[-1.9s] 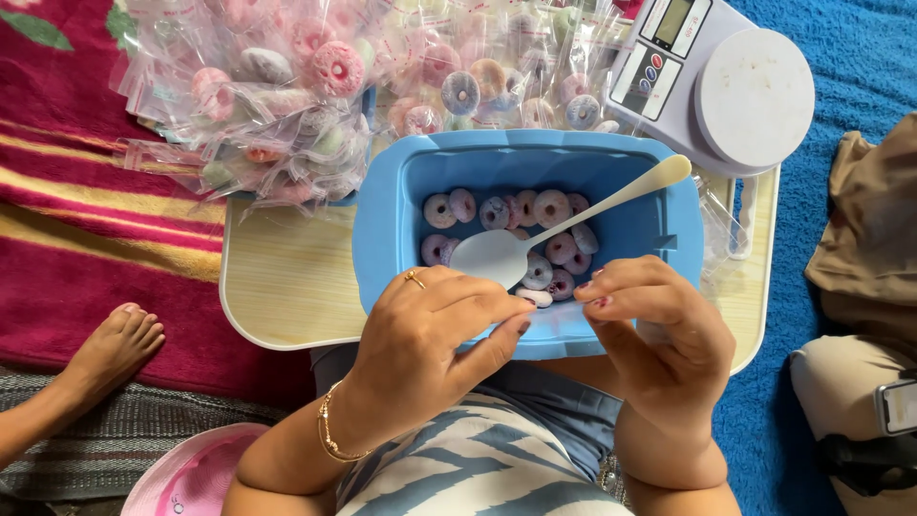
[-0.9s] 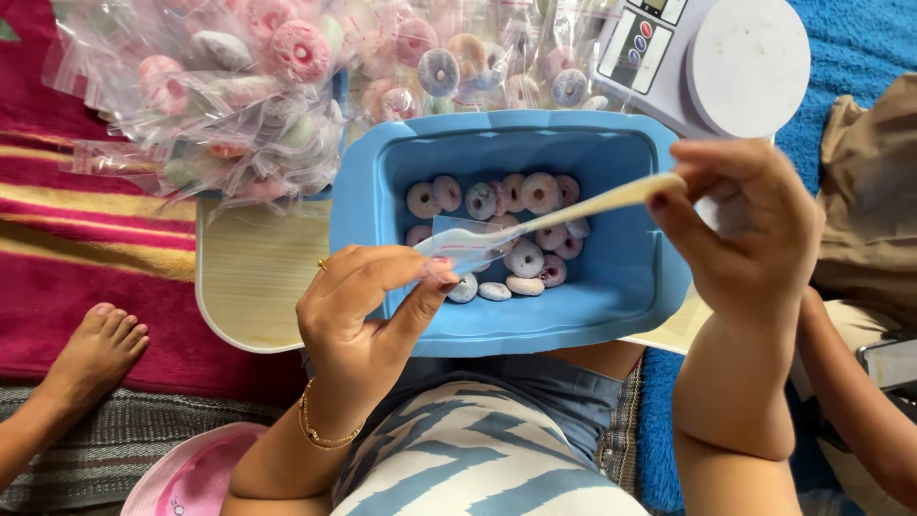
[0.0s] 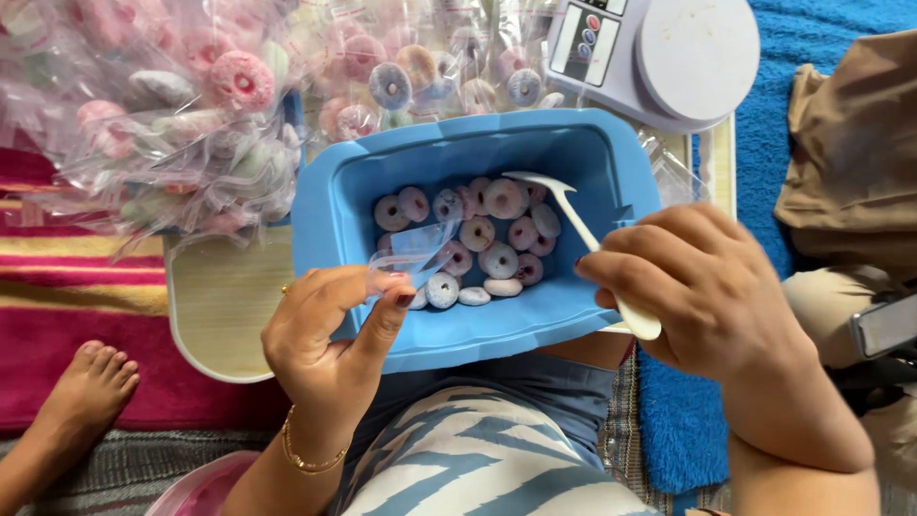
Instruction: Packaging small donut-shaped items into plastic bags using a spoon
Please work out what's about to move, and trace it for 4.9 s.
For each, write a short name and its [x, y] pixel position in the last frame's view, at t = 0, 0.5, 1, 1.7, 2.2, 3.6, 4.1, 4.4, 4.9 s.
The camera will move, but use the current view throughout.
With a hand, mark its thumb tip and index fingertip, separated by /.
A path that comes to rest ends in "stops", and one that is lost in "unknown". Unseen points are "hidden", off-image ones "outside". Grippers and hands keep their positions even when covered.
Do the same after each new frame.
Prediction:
cream plastic spoon: [583, 234] [528, 220] [511, 260] [511, 292] [634, 235] [584, 215] [571, 195] [606, 180] [629, 177]
peach mini donut: hidden hidden hidden hidden hidden [513, 208] [498, 225] [515, 219] [517, 251]
right hand: [596, 291]/[588, 261] [544, 255]/[543, 250] [576, 271]/[567, 273] [587, 298]/[586, 311] [754, 249]/[759, 225] [632, 260]/[643, 249] [663, 130]/[645, 149] [743, 107]/[713, 130] [777, 95]/[738, 122]

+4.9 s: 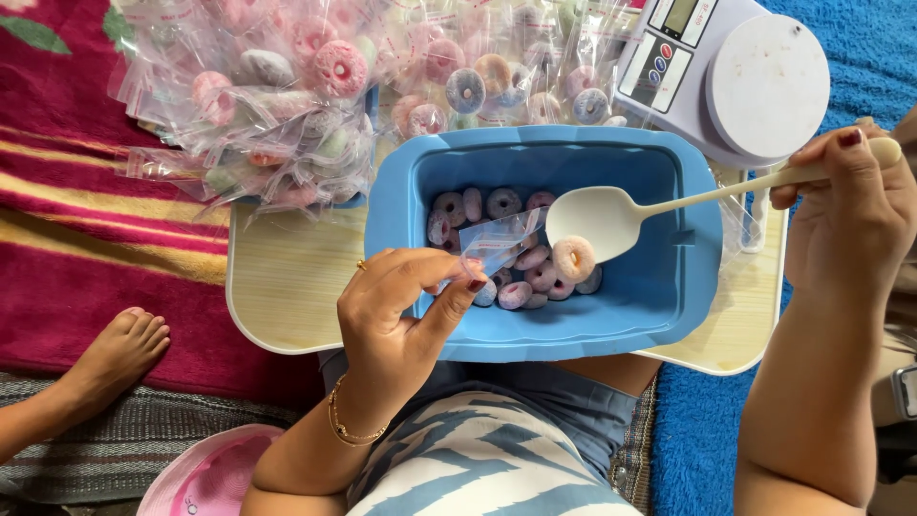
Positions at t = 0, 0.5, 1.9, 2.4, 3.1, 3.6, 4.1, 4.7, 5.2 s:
cream plastic spoon: [702, 198] [743, 203] [685, 230] [665, 284] [645, 256] stops
small clear zip bag: [499, 239] [496, 242] [473, 257] [474, 260] [482, 258] [588, 336] [588, 352] [587, 376] [653, 373]
peach mini donut: [573, 258] [605, 254] [482, 262] [473, 279] [482, 277] [579, 355] [572, 375] [564, 400] [624, 382]
left hand: [485, 283]/[469, 274] [489, 286]/[473, 272] [453, 299]/[453, 262] [445, 301]/[445, 274] [446, 309]/[453, 269] [547, 385]/[548, 346] [562, 448]/[551, 360] [545, 419]/[550, 396] [499, 415]/[507, 388]
right hand: [858, 134]/[812, 157] outside/[898, 159] outside/[866, 304] outside/[893, 361] [813, 235]/[869, 195] [602, 364]/[617, 319] [615, 371]/[617, 362] [604, 415]/[605, 381] [672, 391]/[680, 374]

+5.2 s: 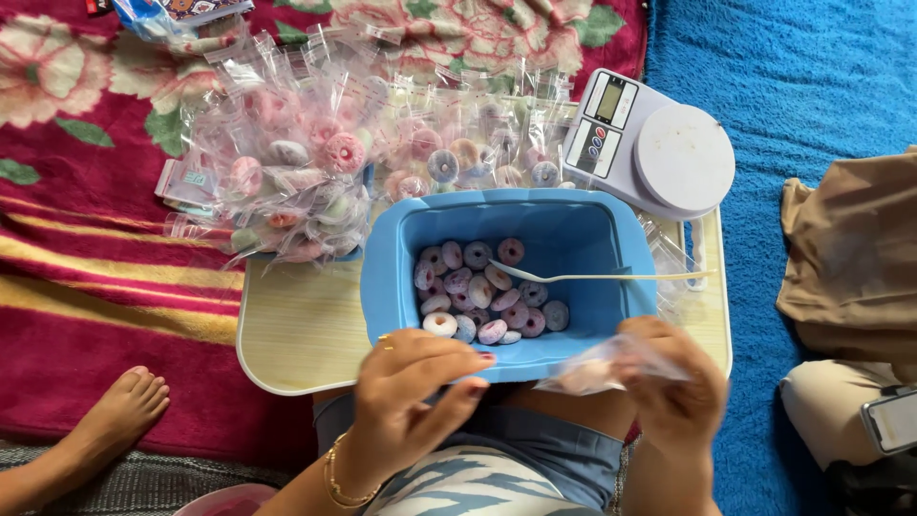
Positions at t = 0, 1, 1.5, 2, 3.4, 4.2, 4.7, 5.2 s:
small clear zip bag: [609, 367] [838, 171] [617, 132] [523, 152] stops
small clear zip bag: hidden hidden hidden hidden hidden [540, 403] [550, 432] [505, 320]
peach mini donut: [586, 376] [820, 178] [598, 139] [521, 160] stops
left hand: [477, 386]/[483, 367] [350, 318]/[355, 318] [366, 323]/[365, 321] [367, 321]/[365, 323] [120, 430]/[124, 407] [526, 419]/[535, 413] [528, 474]/[538, 447] [471, 347]/[474, 324]
right hand: [621, 374]/[626, 360] [868, 181]/[861, 187] [637, 138]/[633, 127] [645, 113]/[644, 88] [704, 305]/[729, 278] [540, 426]/[542, 404] [576, 430]/[579, 416] [703, 342]/[725, 345]

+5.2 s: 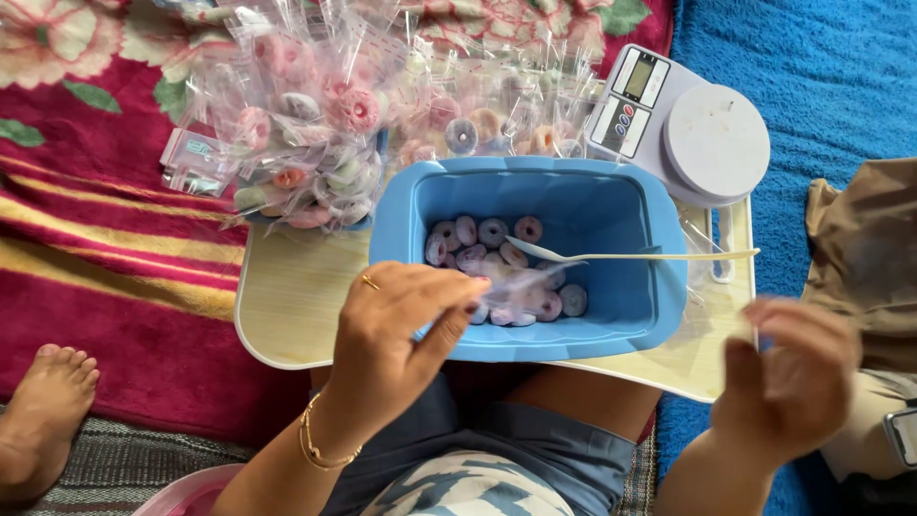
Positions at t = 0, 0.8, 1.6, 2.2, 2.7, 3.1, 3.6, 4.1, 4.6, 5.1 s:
cream plastic spoon: [625, 257] [636, 232] [568, 292] [575, 272] [654, 305] [608, 269] [595, 244] [537, 246] [628, 249] [696, 292]
small clear zip bag: [519, 284] [485, 216] [490, 217] [494, 237] [492, 247] [487, 226] [493, 216] [484, 211] [479, 207] [522, 210]
speckled lavender mini donut: hidden hidden hidden hidden hidden [508, 241] [490, 282] [488, 284] [485, 286] [558, 281]
left hand: [479, 311]/[485, 287] [451, 263]/[464, 245] [451, 262]/[463, 249] [452, 274]/[457, 258] [453, 279]/[459, 262] [454, 264]/[465, 251] [459, 263]/[472, 245] [453, 262]/[466, 244] [452, 260]/[467, 244] [486, 261]/[493, 236]
right hand: [729, 326]/[754, 329] [671, 258]/[658, 251] [607, 297]/[604, 309] [606, 274]/[608, 283] [768, 377]/[735, 343] [622, 286]/[633, 285] [626, 226]/[624, 228] [575, 222]/[555, 232] [715, 213]/[683, 221] [801, 287]/[775, 286]

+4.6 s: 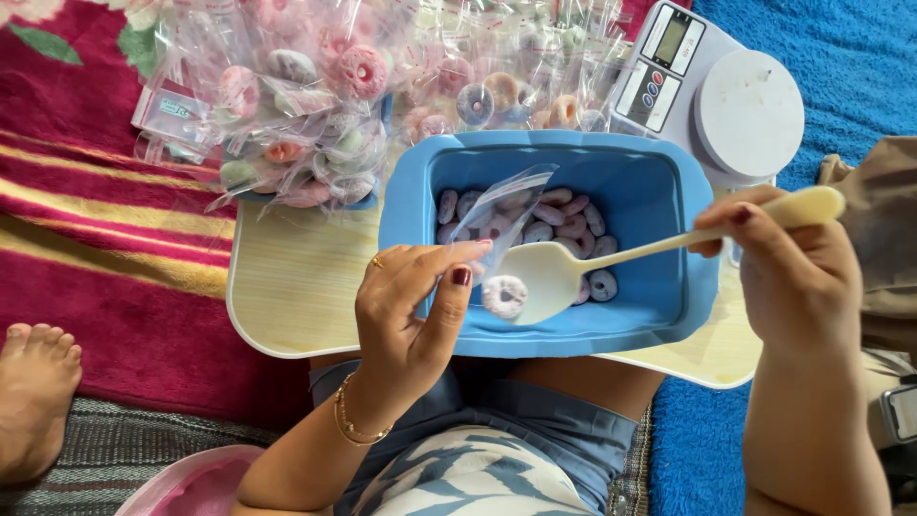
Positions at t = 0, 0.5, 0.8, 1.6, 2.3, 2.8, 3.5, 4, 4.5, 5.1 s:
cream plastic spoon: [652, 249] [719, 294] [747, 297] [727, 301] [819, 272] [701, 249] [601, 298] [745, 183] outside [742, 276]
small clear zip bag: [502, 212] [550, 217] [558, 245] [555, 263] [513, 233] [470, 233] [477, 239] [472, 246] [479, 255] [467, 260]
speckled lavender mini donut: [503, 295] [580, 287] [619, 262] [575, 261] [496, 275] [468, 272] [469, 279] [469, 283] [477, 295] [470, 293]
left hand: [471, 274]/[487, 253] [510, 276]/[516, 245] [515, 286]/[512, 273] [527, 306]/[533, 264] [459, 296]/[489, 251] [478, 304]/[466, 246] [484, 308]/[469, 254] [486, 318]/[470, 266] [492, 320]/[479, 269] [483, 318]/[467, 272]
right hand: [753, 214]/[716, 221] [837, 293]/[811, 292] [914, 328]/[885, 325] outside/[874, 382] outside/[905, 355] [744, 332]/[751, 311] [660, 317]/[652, 326] unknown

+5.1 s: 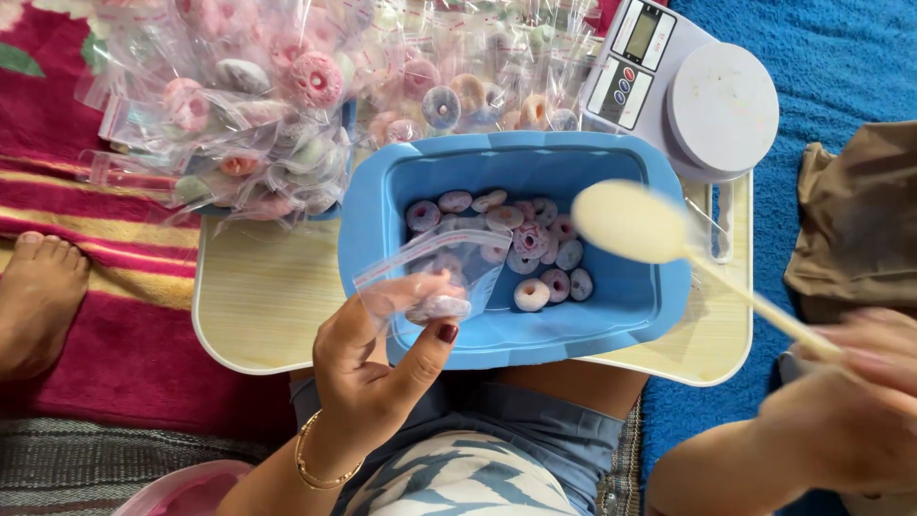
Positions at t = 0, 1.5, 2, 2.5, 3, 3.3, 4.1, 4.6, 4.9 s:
cream plastic spoon: [724, 280] [575, 281] stops
small clear zip bag: [437, 272] hidden [503, 96] stops
small clear zip bag: hidden hidden hidden hidden hidden hidden [684, 216] [764, 235] [642, 343]
speckled lavender mini donut: [438, 308] hidden [502, 103] stops
left hand: [452, 333]/[434, 287] [308, 293]/[301, 273] [319, 307]/[310, 287] [316, 294]/[311, 275] [350, 317]/[350, 272] [332, 312]/[326, 259] [366, 301]/[345, 269] [385, 302]/[363, 269] [457, 335]/[443, 295]

